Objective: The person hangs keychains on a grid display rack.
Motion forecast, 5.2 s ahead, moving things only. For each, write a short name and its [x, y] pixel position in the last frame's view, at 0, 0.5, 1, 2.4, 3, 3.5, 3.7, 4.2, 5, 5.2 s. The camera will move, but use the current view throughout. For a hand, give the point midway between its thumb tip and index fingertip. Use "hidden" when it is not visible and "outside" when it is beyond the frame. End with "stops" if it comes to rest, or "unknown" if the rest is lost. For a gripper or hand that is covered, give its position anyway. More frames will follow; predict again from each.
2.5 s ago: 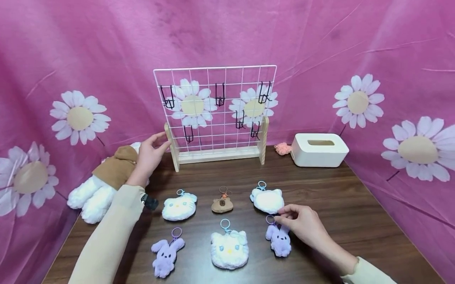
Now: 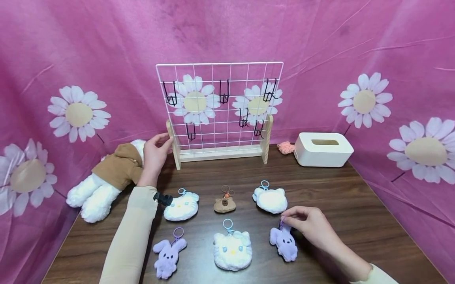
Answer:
purple bunny keychain: [285, 244] [283, 235] [277, 219] [265, 169] [260, 158] [258, 156] [256, 155] [256, 151] stops
right hand: [287, 221] [288, 214] [289, 206] [278, 152] [272, 139] [270, 138] [269, 138] [268, 136] [268, 132] [268, 131]

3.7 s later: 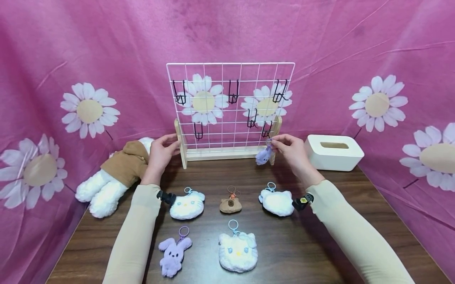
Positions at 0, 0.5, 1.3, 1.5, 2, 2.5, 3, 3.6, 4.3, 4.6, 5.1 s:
right hand: [277, 140] [276, 137] [276, 133] [276, 133] [276, 133] [279, 142] [276, 161] [262, 188] [249, 211] [244, 218] [239, 224]

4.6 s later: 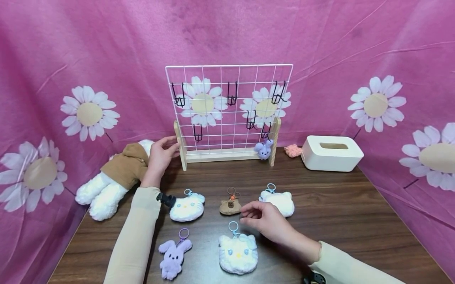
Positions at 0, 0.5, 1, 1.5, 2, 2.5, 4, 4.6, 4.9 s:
white Hello Kitty plush keychain: [238, 253] [238, 253] [238, 254] [238, 255] [238, 254] [238, 255] [239, 253] [237, 242] [237, 237]
right hand: [244, 220] [239, 226] [235, 228] [237, 230] [237, 230] [239, 233] [240, 227] [241, 221] [241, 219]

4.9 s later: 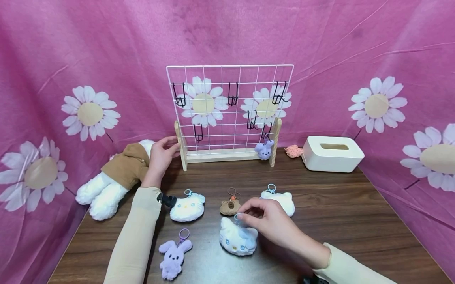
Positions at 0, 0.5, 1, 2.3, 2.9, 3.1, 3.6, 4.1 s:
white Hello Kitty plush keychain: [237, 237] [238, 225] [245, 212] [257, 172] [254, 153] [255, 152] [254, 149] [254, 147]
right hand: [242, 219] [244, 214] [251, 202] [266, 155] [264, 134] [264, 132] [264, 130] [263, 128]

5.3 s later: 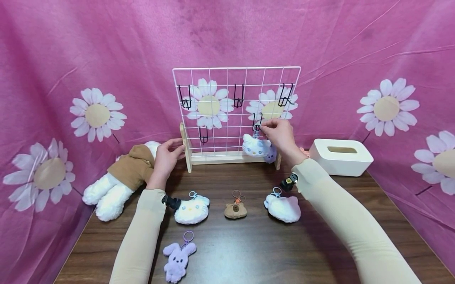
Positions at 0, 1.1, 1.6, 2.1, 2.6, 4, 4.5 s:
right hand: [267, 126] [271, 131] [269, 147] [245, 176] [214, 210] [190, 240] [192, 242]

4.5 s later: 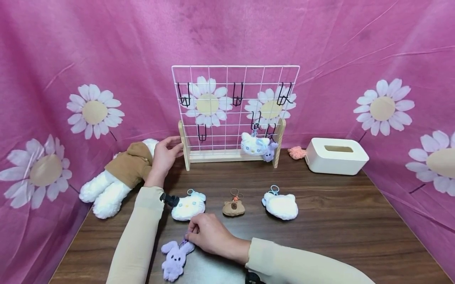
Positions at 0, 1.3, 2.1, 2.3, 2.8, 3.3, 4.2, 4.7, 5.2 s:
purple bunny keychain: [176, 260] [182, 240] [185, 228] [189, 224] [195, 210] [195, 196] [201, 174] [202, 167] [202, 163]
right hand: [190, 240] [183, 226] [183, 217] [185, 213] [191, 198] [193, 182] [203, 162] [206, 151] [207, 145]

